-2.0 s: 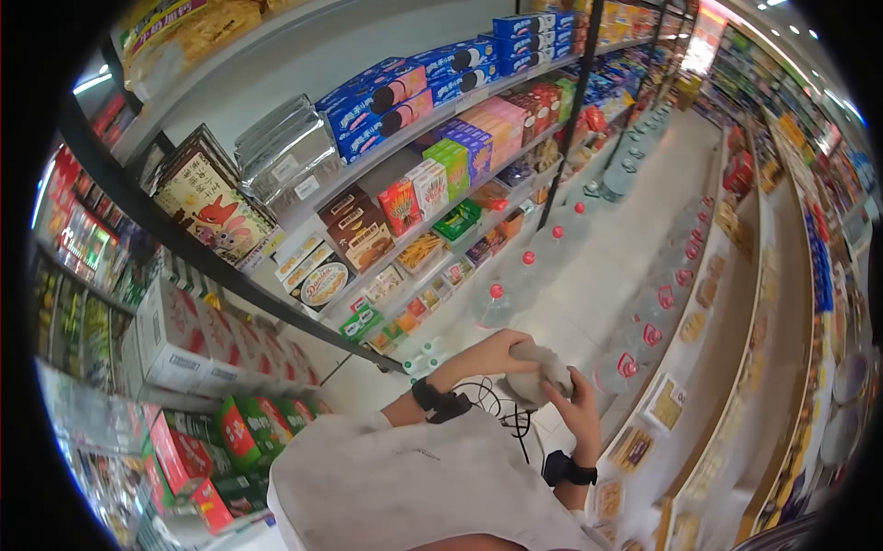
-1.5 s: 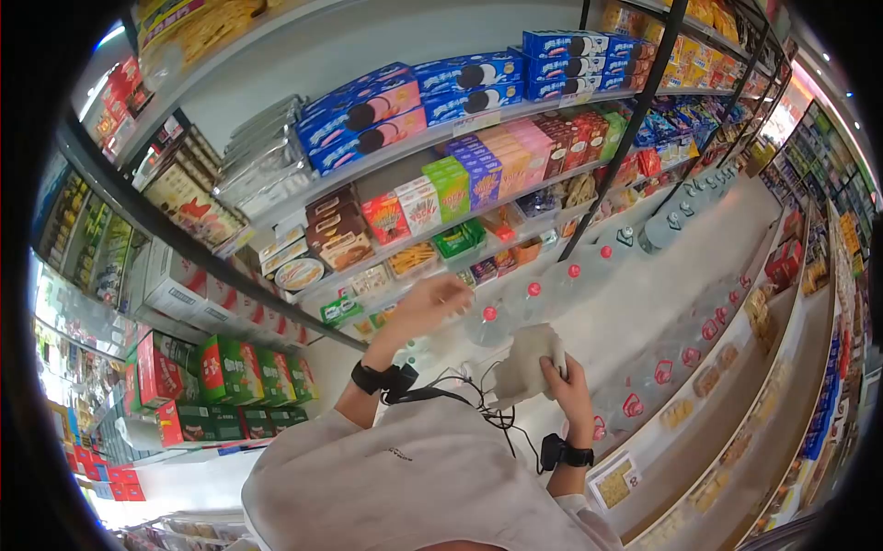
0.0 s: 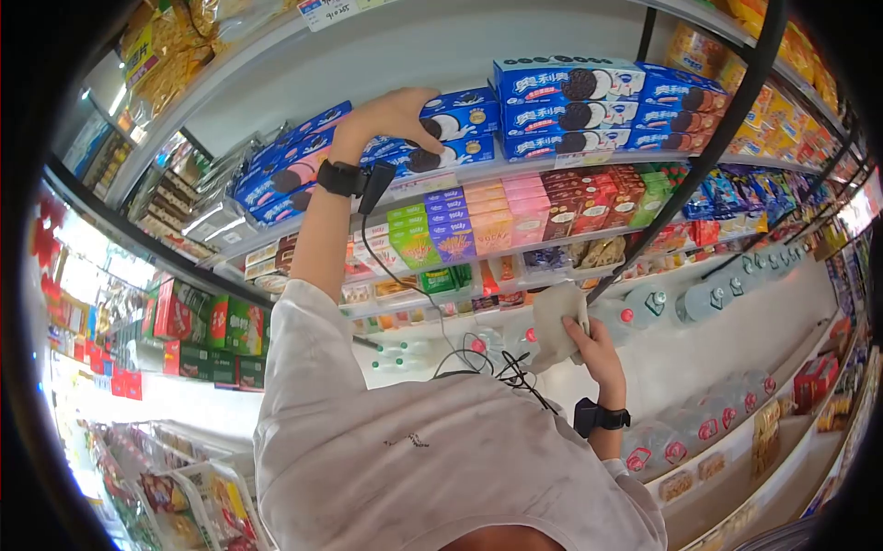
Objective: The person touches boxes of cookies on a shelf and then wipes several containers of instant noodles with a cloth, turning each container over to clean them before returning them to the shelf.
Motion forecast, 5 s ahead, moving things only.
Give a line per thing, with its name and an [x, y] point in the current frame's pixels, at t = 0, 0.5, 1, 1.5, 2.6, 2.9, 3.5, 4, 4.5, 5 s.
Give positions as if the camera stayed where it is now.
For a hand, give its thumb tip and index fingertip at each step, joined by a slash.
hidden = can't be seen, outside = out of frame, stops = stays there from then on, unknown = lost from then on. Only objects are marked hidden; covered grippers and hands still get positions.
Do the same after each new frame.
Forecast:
grey cleaning cloth: [557, 325] [549, 323] [533, 319] [526, 318] [514, 321] [512, 323] [508, 324] [512, 326] [514, 328] [501, 326]
blue Oreo cookie box: [439, 124] [431, 129] [432, 129] [436, 133] [420, 138] stops
blue and pink Oreo cookie box: [287, 176] [287, 176] [287, 176] [287, 176] [295, 170] [299, 171] [302, 174] [306, 172] [298, 174] [293, 179]
left hand: [437, 150]/[441, 101] [428, 146]/[437, 101] [430, 148]/[436, 100] [435, 155]/[439, 103] [328, 178]/[319, 118] [325, 183]/[319, 121] [322, 113]/[315, 138] [335, 120]/[320, 147] [316, 174]/[320, 120] [302, 193]/[286, 150]
right hand: [567, 319]/[562, 330] [559, 316]/[552, 319] [541, 314]/[536, 320] [531, 314]/[527, 319] [520, 314]/[517, 322] [518, 314]/[515, 319] [514, 317]/[511, 321] [518, 321]/[516, 323] [520, 321]/[518, 326] [504, 319]/[505, 322]

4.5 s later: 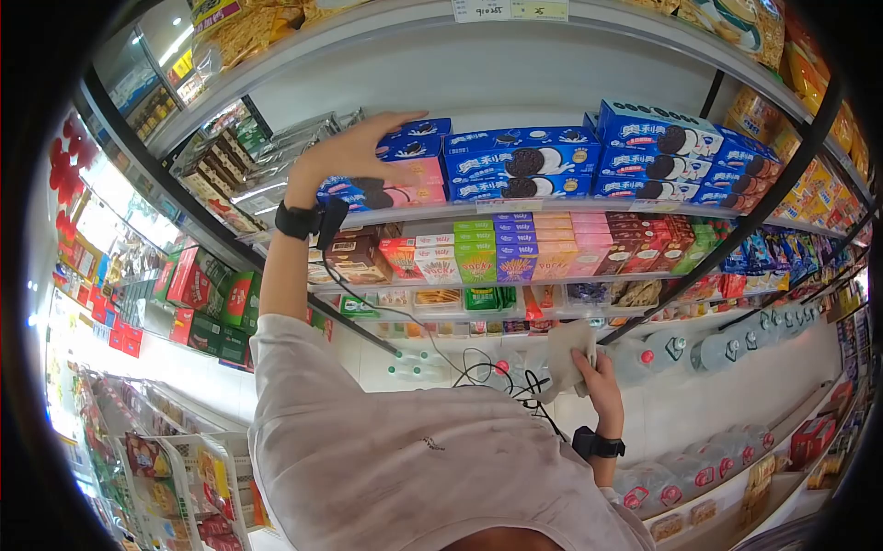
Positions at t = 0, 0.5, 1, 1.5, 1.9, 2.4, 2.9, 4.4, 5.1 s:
grey cleaning cloth: [568, 357] [556, 353] [534, 327] [460, 310] [528, 331] [669, 445] [739, 427] [834, 408] [854, 388]
left hand: [412, 170]/[422, 115] [407, 188]/[398, 137] [354, 267]/[353, 258] [442, 303]/[473, 310] [511, 338]/[523, 322] [671, 411]/[676, 406] [748, 422]/[748, 413] [835, 394]/[830, 401] [836, 357]/[834, 357]
right hand: [577, 351]/[571, 355] [563, 348]/[559, 350] [551, 315]/[551, 311] [449, 335]/[449, 323] [512, 392]/[515, 364] [656, 478]/[674, 453] [721, 478]/[742, 457] [836, 408]/[840, 413] [854, 386]/[852, 386]

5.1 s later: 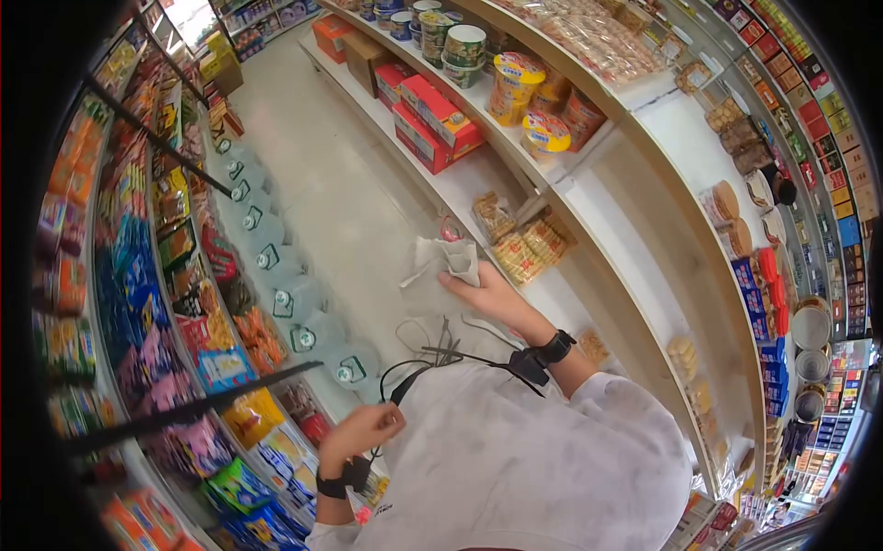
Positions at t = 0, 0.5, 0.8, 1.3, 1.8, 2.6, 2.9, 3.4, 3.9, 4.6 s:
grey cleaning cloth: [441, 263] [395, 89] [369, 62] [287, 35] [308, 23] outside outside outside outside outside
left hand: [402, 430]/[399, 423] [328, 252]/[322, 238] [303, 197]/[303, 197] [238, 136]/[240, 140] [237, 103]/[242, 105] outside outside outside outside outside
right hand: [443, 277]/[436, 272] [394, 92]/[392, 98] [370, 58]/[371, 64] [286, 30]/[294, 34] [309, 17]/[316, 22] outside outside outside outside outside

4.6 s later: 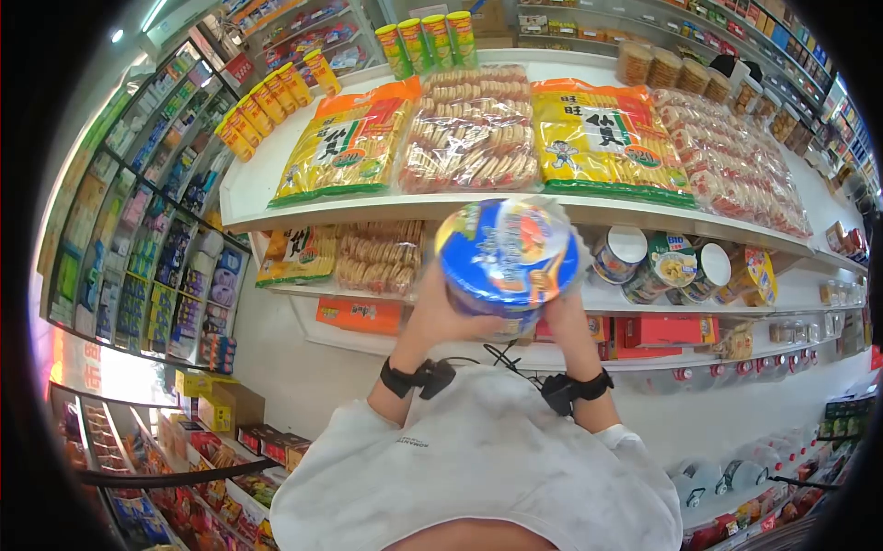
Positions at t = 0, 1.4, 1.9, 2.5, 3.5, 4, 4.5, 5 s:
grey cleaning cloth: [575, 255] [517, 252] [537, 291] [533, 217] [592, 260] [614, 277] [595, 281] [512, 235]
blue noodle cup with printed lid: [506, 259] [447, 252] [468, 277] [458, 240] [547, 263] [549, 284] [536, 268] [457, 252]
left hand: [500, 325]/[466, 241] [469, 293]/[413, 243] [429, 344]/[405, 251] [411, 275]/[392, 220] [600, 340]/[477, 264] [589, 285]/[550, 259] [554, 303]/[519, 238] [441, 296]/[408, 219]
right hand: [530, 290]/[539, 250] [496, 285]/[497, 263] [534, 287]/[511, 259] [514, 268]/[521, 227] [584, 290]/[542, 275] [606, 292]/[580, 275] [605, 287]/[579, 261] [506, 266]/[501, 243]

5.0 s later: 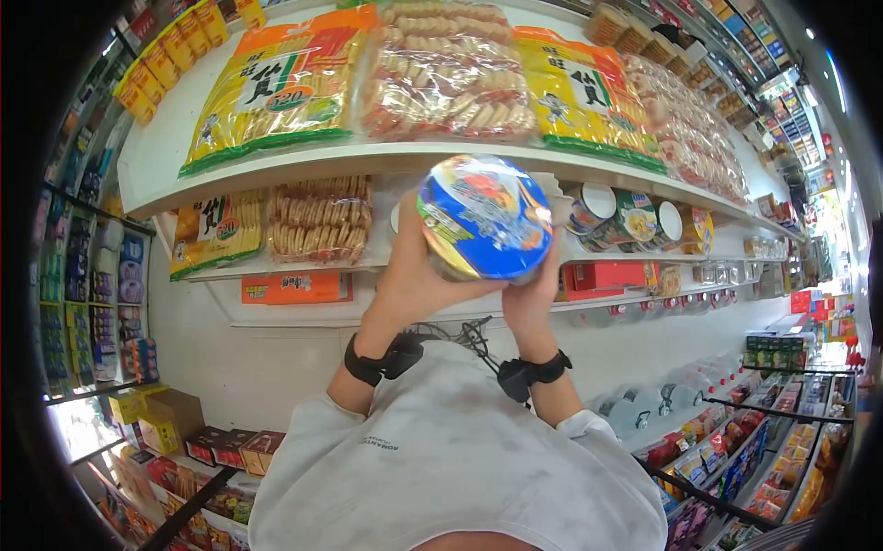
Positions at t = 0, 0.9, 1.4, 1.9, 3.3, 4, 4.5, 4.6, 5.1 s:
grey cleaning cloth: [550, 202] [622, 304] [638, 333] [621, 320] hidden [639, 271] [547, 224] [497, 238] [505, 200]
blue noodle cup with printed lid: [484, 220] [471, 52] [470, 65] stops
blue noodle cup with green band and white base: hidden [488, 202] [488, 202] [489, 198] [628, 313] [585, 293] [496, 270] [471, 248] [439, 231]
left hand: [500, 284]/[442, 182] [512, 85]/[468, 40] [489, 155]/[484, 147] [500, 224]/[481, 183] [616, 356]/[648, 272] [570, 330]/[597, 224] [485, 320]/[494, 207] [469, 291]/[462, 188] [440, 272]/[424, 183]
right hand: [552, 239]/[528, 209] [656, 313]/[644, 282] [665, 346]/[661, 318] [654, 329]/[644, 302] [657, 319]/[632, 288] [658, 302]/[632, 262] [549, 241]/[535, 214] [483, 251]/[496, 206] [490, 216]/[485, 195]

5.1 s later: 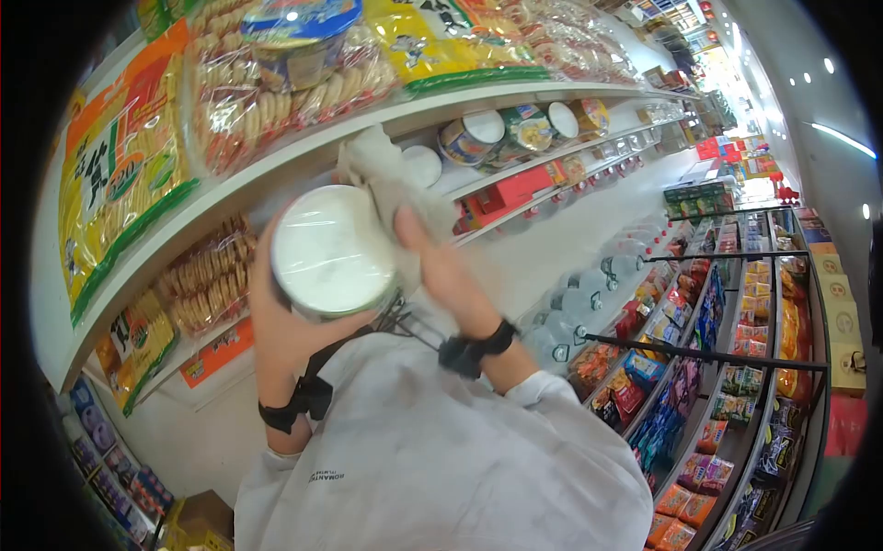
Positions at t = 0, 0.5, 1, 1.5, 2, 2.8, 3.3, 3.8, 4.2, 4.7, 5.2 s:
grey cleaning cloth: [396, 193] [488, 222] [563, 172] [593, 171] [569, 193] [529, 209] [441, 200] [381, 249] [431, 232] [499, 211] [564, 226]
blue noodle cup with green band and white base: [335, 255] [451, 209] [544, 166] [515, 71] [439, 24] stops
blue noodle cup with white base: [303, 230] [303, 230] [303, 230] [303, 230] [303, 230] [303, 229] [357, 241] [309, 263] [360, 248] [426, 248] [517, 225]
left hand: [361, 307]/[296, 214] [468, 235]/[373, 132] [583, 169]/[531, 131] [560, 93]/[535, 42] [505, 91]/[485, 67] [334, 231]/[275, 221] [382, 256]/[322, 207] [332, 299]/[231, 261] [387, 311]/[271, 228] [489, 322]/[340, 187] [560, 283]/[532, 181]
right hand: [387, 222]/[369, 193] [489, 206]/[463, 184] [568, 156]/[541, 141] [608, 156]/[577, 140] [588, 186]/[564, 174] [547, 195]/[524, 189] [444, 210]/[430, 197] [364, 220]/[326, 238] [378, 250]/[343, 238] [480, 223]/[465, 190] [563, 212]/[526, 194]

